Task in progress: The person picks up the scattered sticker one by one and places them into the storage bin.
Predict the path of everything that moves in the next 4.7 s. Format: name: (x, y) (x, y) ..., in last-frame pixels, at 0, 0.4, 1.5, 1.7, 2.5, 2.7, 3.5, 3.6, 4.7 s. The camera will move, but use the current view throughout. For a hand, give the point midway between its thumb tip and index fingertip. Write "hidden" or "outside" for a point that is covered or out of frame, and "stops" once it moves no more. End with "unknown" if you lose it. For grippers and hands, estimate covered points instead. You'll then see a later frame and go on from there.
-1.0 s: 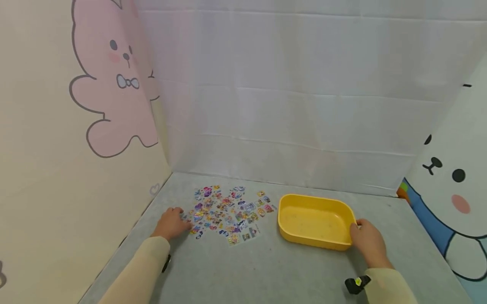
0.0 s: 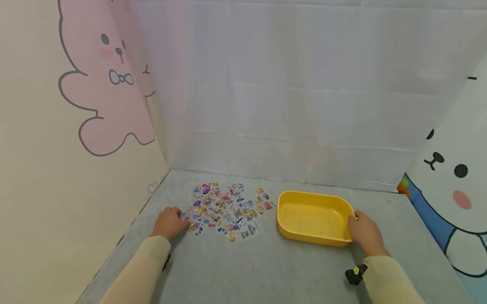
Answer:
clear sticker sheet: (202, 215) (201, 215) (201, 216) (199, 217) (203, 221) (207, 217) (207, 215) (209, 212) (220, 208)
left hand: (183, 220) (182, 222) (179, 225) (178, 226) (185, 224) (188, 222) (193, 217) (192, 215) (204, 204)

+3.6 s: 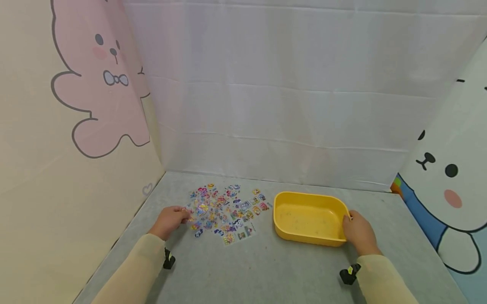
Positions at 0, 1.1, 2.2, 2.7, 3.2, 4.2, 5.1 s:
clear sticker sheet: (205, 214) (217, 209) (268, 217) (288, 213) (299, 213) (297, 220) (300, 222)
left hand: (188, 216) (200, 205) (256, 205) (274, 201) (286, 199) (285, 212) (279, 199)

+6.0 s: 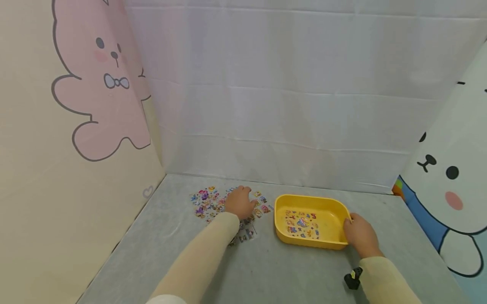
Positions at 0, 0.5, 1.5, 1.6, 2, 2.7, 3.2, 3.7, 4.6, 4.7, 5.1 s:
left hand: (252, 197) (250, 201) (248, 211) (247, 209) (247, 208) (248, 211) stops

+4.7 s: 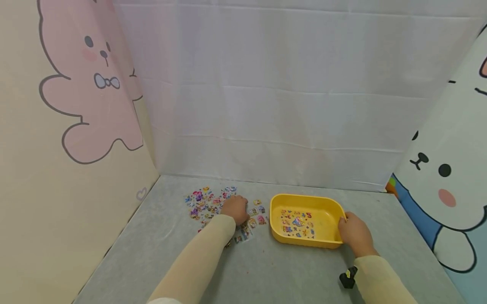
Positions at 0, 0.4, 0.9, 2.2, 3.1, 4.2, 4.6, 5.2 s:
clear sticker sheet: (250, 214) (251, 215) (252, 217) (251, 214) (250, 209) (258, 198) (273, 198) (301, 212)
left hand: (247, 211) (247, 212) (245, 217) (242, 210) (245, 208) (245, 191) (259, 193) (288, 201)

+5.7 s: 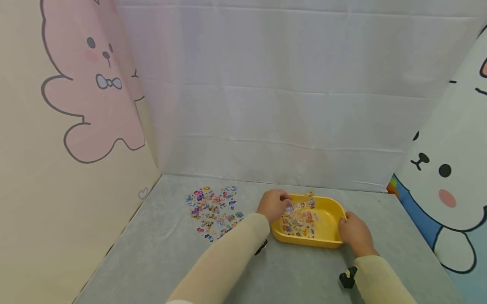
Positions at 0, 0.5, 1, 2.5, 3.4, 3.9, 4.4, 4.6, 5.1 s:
clear sticker sheet: (301, 213) (300, 222) stops
left hand: (291, 202) (294, 213) (288, 209) (235, 207) (202, 221) (200, 227) stops

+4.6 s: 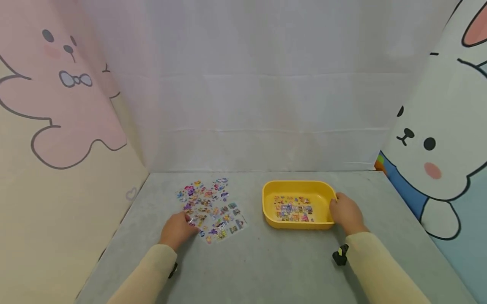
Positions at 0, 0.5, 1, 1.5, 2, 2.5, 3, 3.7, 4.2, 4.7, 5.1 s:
clear sticker sheet: (205, 218) (205, 217) (206, 217) (204, 214) (207, 223) (211, 230) (206, 214) (212, 207) (215, 201) (227, 205) (240, 203)
left hand: (192, 228) (192, 227) (193, 231) (191, 230) (191, 230) (194, 231) (197, 225) (204, 220) (204, 217) (214, 215) (228, 211)

